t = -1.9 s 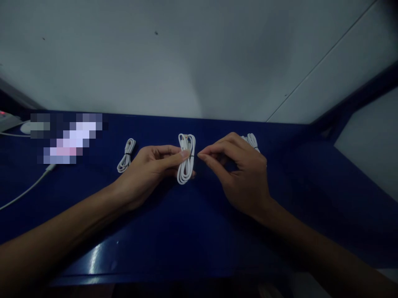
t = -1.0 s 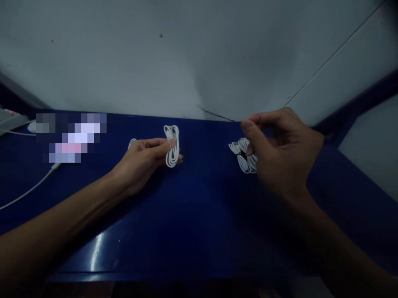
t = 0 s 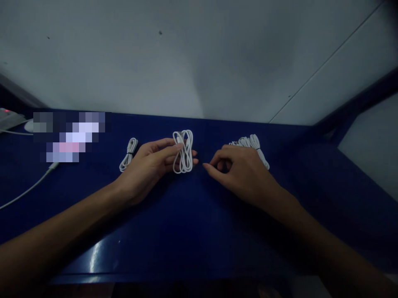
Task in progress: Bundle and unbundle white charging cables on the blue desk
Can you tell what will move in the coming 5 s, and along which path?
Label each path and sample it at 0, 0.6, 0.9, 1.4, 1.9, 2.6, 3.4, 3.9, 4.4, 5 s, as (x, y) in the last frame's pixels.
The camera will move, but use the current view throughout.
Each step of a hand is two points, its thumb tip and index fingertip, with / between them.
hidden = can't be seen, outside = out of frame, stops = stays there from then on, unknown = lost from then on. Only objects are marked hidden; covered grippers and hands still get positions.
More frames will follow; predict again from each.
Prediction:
white USB charging cable: (183, 151) (195, 161) (196, 161) (197, 161) (193, 166) (194, 166) (192, 165) (202, 163) (201, 162) (201, 167)
left hand: (188, 146)/(192, 148) (203, 154)/(193, 160) (206, 159)/(195, 163) (203, 164)/(200, 167) (203, 153)/(190, 157) (193, 144)/(204, 148) (199, 148)/(202, 146) (191, 148)/(203, 163) (192, 144)/(202, 148) (202, 160)/(195, 155)
right hand: (206, 165)/(213, 171) (199, 162)/(201, 163) (201, 160)/(199, 160) (202, 161)/(200, 164) (200, 164)/(202, 166) (201, 153)/(202, 163) (201, 152)/(192, 166) (208, 149)/(203, 163) (207, 147)/(201, 166) (205, 150)/(201, 173)

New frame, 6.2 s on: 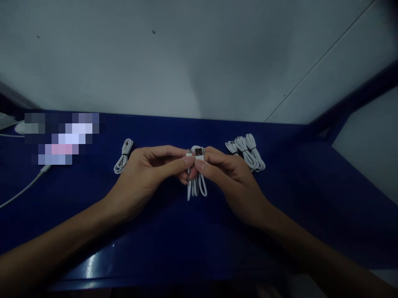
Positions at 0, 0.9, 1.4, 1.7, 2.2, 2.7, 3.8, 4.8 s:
left hand: (195, 161)/(199, 165) (195, 161)/(201, 160) (196, 161)/(198, 166) (195, 160)/(198, 164) (194, 161)/(200, 163) (196, 159)/(201, 164) (193, 161)/(198, 166) (192, 151)/(195, 160)
right hand: (194, 161)/(188, 183) (197, 161)/(186, 183) (196, 161)/(187, 183) (196, 160)/(188, 183) (195, 161)/(187, 182) (195, 159)/(187, 182) (193, 163)/(184, 183) (197, 165)/(203, 172)

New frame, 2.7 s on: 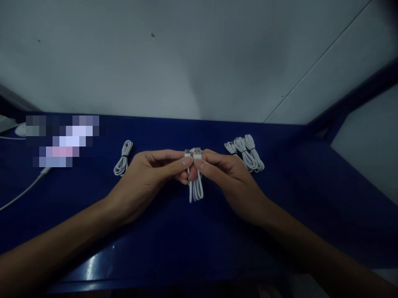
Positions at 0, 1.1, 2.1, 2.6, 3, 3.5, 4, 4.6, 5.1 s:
left hand: (195, 160)/(200, 165) (192, 162)/(197, 167) (191, 152)/(194, 161) (195, 165)/(196, 165) (192, 164)/(183, 171) (190, 159)/(193, 161) (192, 160)/(197, 161) (194, 160)/(195, 161) (191, 163)/(191, 163)
right hand: (194, 160)/(187, 182) (192, 164)/(183, 183) (196, 166)/(202, 173) (187, 178)/(200, 181) (191, 168)/(188, 183) (194, 161)/(197, 176) (194, 162)/(197, 177) (194, 162)/(193, 179) (193, 162)/(190, 177)

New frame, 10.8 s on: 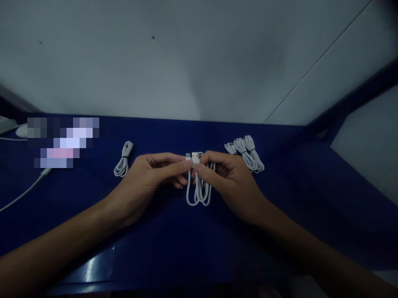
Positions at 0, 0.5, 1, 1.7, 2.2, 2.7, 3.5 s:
white USB charging cable: (199, 180) (198, 180) (196, 176) (194, 175) (193, 173) (189, 176) (188, 173)
left hand: (192, 165)/(195, 165) (192, 162)/(193, 166) (189, 155)/(197, 156) (186, 153)/(198, 151) (179, 147)/(184, 157) (180, 141)/(206, 168) (178, 148)/(202, 147)
right hand: (192, 166)/(194, 179) (190, 166)/(194, 179) (199, 157)/(190, 175) (200, 155)/(182, 172) (201, 157)/(193, 171) (201, 160)/(199, 165) (203, 154)/(198, 162)

